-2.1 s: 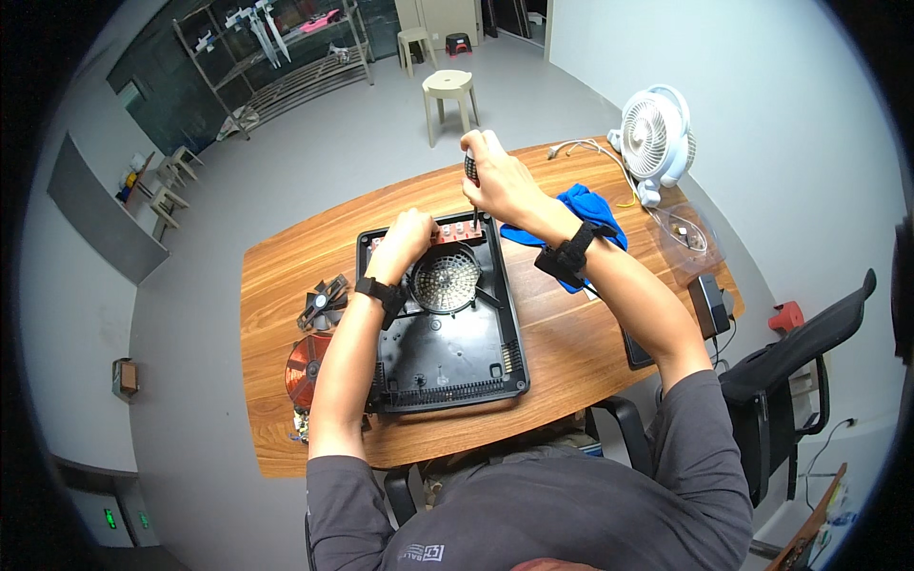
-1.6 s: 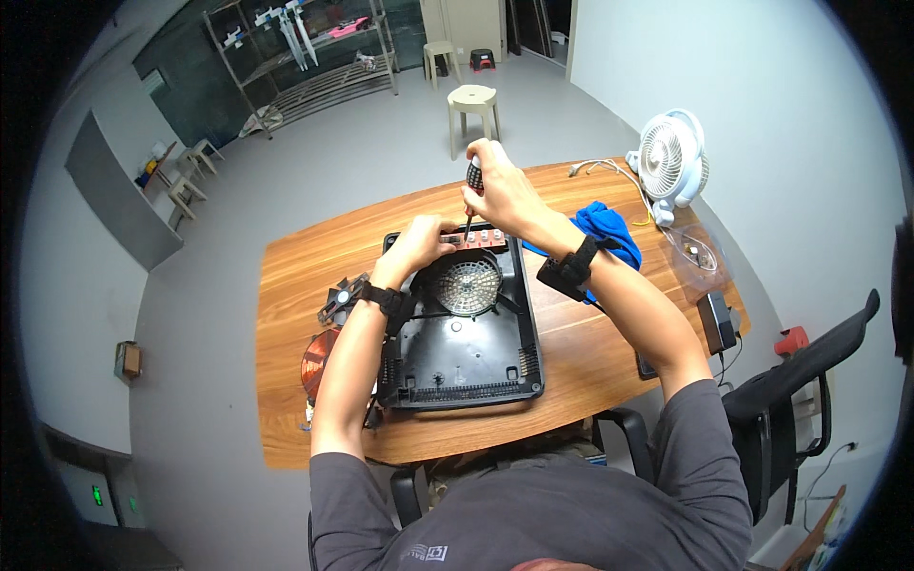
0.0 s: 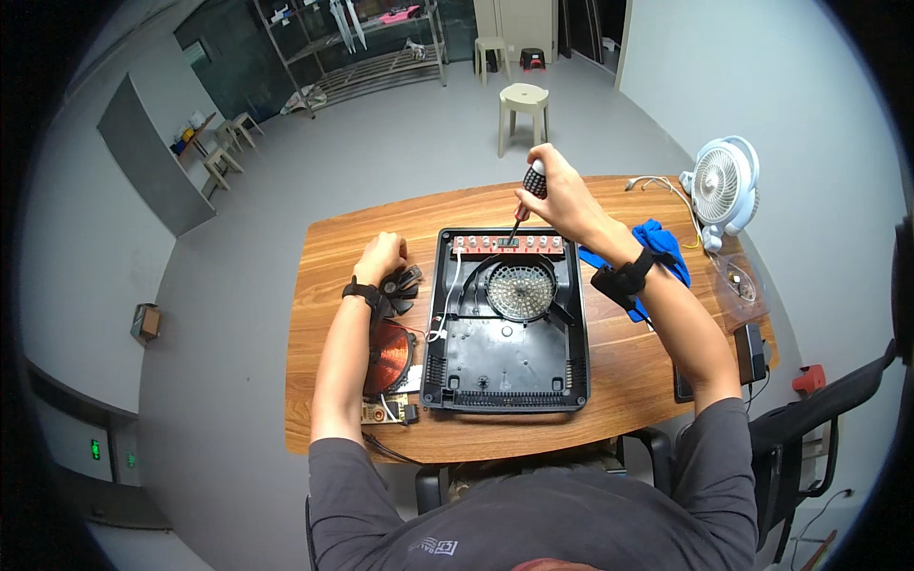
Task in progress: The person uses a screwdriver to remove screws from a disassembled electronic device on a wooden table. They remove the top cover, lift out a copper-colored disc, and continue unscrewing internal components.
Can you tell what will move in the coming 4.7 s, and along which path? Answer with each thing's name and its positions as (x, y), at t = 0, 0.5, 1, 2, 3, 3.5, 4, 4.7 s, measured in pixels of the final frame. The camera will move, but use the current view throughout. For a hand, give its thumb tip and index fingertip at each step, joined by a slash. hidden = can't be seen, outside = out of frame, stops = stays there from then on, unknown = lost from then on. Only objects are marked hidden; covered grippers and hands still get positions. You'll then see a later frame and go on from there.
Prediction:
screwdriver with black and red handle: (527, 200) (585, 181) (575, 195) (571, 197) (573, 196) (564, 198) (550, 194) (548, 194)
left hand: (400, 262)/(402, 256) (479, 237)/(481, 221) (495, 259)/(507, 240) stops
right hand: (521, 192)/(530, 164) (578, 170)/(592, 150) (565, 187)/(579, 163) (560, 188)/(576, 164) (563, 187)/(579, 163) (556, 189)/(559, 181) (543, 183)/(552, 167) (534, 180)/(544, 163)

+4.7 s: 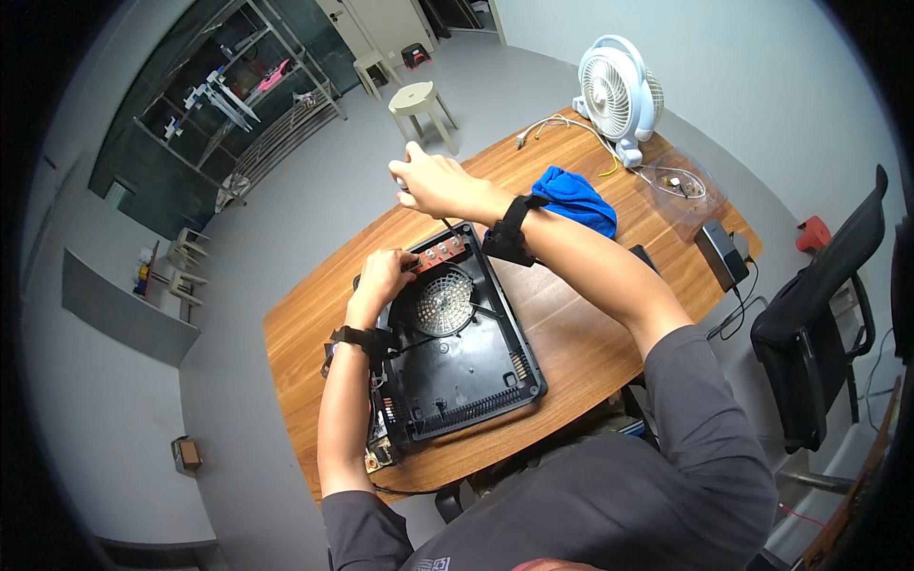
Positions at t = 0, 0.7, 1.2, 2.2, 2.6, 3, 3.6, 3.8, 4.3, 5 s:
right hand: (403, 196)/(405, 176) (415, 193)/(407, 181) (415, 197)/(406, 175) (423, 195)/(403, 168) (421, 197)/(415, 167) (417, 193)/(419, 166) (424, 188)/(427, 162) (421, 193)/(426, 164) (416, 197)/(425, 165) (417, 199)/(426, 172)

